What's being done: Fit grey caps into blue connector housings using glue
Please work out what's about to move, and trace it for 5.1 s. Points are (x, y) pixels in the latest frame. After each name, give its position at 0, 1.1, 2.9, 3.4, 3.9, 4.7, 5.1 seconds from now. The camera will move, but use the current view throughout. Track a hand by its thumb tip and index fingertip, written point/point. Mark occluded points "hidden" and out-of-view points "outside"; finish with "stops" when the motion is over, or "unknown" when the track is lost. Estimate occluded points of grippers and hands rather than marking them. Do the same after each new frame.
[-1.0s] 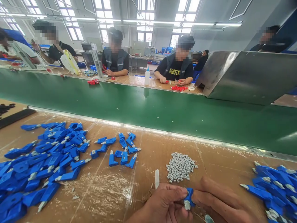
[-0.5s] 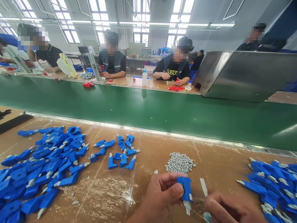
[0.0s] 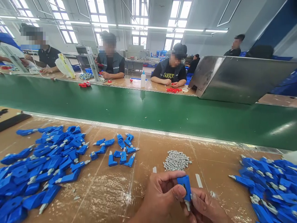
blue connector housing: (185, 188) (123, 144) stops
blue connector housing: (244, 181) (236, 175) (180, 186) (186, 197) (187, 194) (185, 189) (184, 191)
thin wooden glue stick: hidden hidden outside outside (205, 204) (190, 185) (189, 190)
left hand: (185, 192)/(188, 176) (184, 188)/(188, 181) (182, 177)/(182, 182) (187, 187)/(192, 182) (184, 182)/(187, 188) (183, 181)/(186, 195) (184, 182)/(187, 195)
right hand: (191, 194)/(184, 215) (221, 173)/(220, 170) outside unknown

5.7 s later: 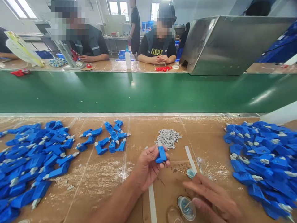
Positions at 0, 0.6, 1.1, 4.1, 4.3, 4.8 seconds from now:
blue connector housing: (161, 155) (151, 146) (156, 151) (98, 164) stops
blue connector housing: hidden hidden hidden (226, 135) (212, 135) (172, 167)
left hand: (161, 149)/(166, 149) (150, 142)/(153, 140) (153, 145)/(160, 146) (149, 150)/(151, 145) (169, 166)/(173, 161) (179, 169)/(179, 160)
right hand: (197, 198)/(184, 187) (175, 147)/(172, 153) (172, 146)/(173, 153) (221, 130)/(223, 130) (208, 134)/(208, 137) (185, 171)/(179, 157)

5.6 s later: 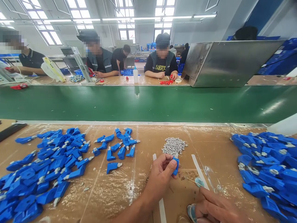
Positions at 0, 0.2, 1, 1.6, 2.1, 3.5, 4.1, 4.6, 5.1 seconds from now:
blue connector housing: (175, 166) (178, 172) (181, 174) (180, 172) (180, 173) (174, 168) (178, 170) stops
thin wooden glue stick: hidden (200, 204) (189, 168) (188, 168) (198, 211) stops
left hand: (179, 159)/(177, 165) (184, 165)/(181, 168) (184, 167)/(183, 172) (183, 166)/(182, 172) (183, 166)/(181, 170) (172, 163)/(173, 165) (175, 166)/(177, 166) (175, 164)/(176, 166) (176, 166)/(178, 168)

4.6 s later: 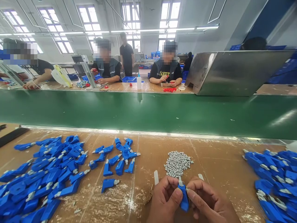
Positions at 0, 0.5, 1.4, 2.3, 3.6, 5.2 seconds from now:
blue connector housing: (183, 197) (184, 198) hidden (116, 150) stops
blue connector housing: hidden hidden (267, 172) (177, 189) (178, 194) (182, 199)
left hand: (181, 190)/(182, 191) (182, 193)/(183, 193) (145, 158)/(141, 147) (182, 184)/(184, 188) (189, 197)/(184, 191) (188, 193)/(188, 196)

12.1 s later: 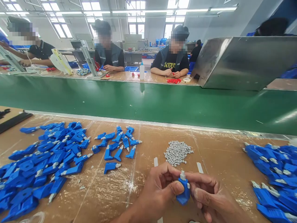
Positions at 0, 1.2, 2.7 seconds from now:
blue connector housing: (183, 191) (195, 207) hidden
left hand: (185, 189)/(181, 183) (194, 203)/(191, 193) (207, 202)/(213, 189)
right hand: (195, 191)/(181, 179) (206, 196)/(188, 180) unknown

